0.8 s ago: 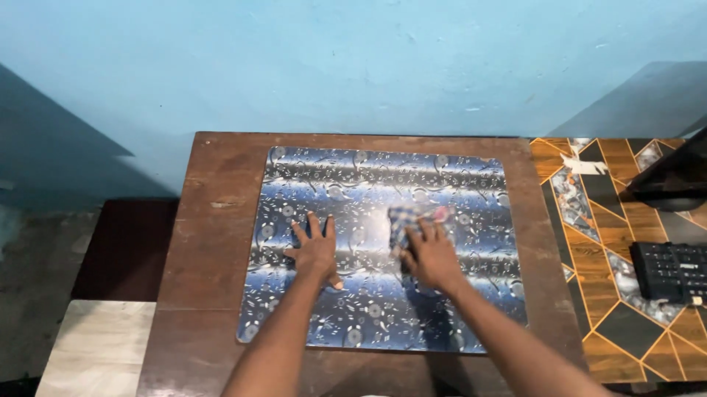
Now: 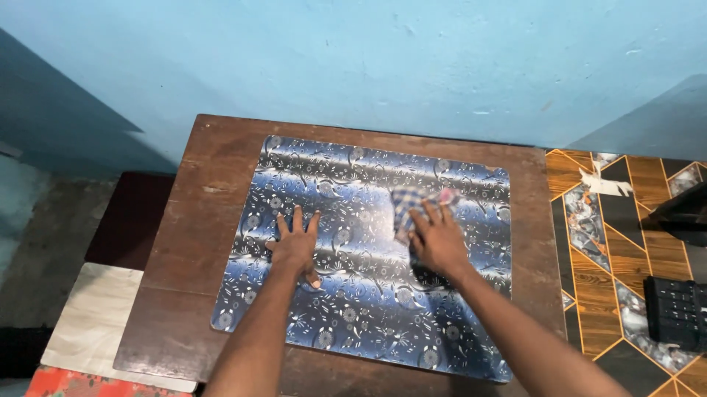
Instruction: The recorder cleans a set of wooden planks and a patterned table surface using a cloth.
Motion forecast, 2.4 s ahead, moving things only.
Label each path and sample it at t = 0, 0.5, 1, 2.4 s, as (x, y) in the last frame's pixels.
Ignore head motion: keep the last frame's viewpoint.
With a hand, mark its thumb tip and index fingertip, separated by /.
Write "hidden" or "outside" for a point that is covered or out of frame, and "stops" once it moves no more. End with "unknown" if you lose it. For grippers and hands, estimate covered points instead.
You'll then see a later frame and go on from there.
blue and white checkered cloth: (418, 210) (479, 187) (436, 214) (391, 220)
right hand: (416, 236)/(419, 210) (461, 211)/(467, 187) (435, 238)/(434, 214) (392, 246)/(390, 221)

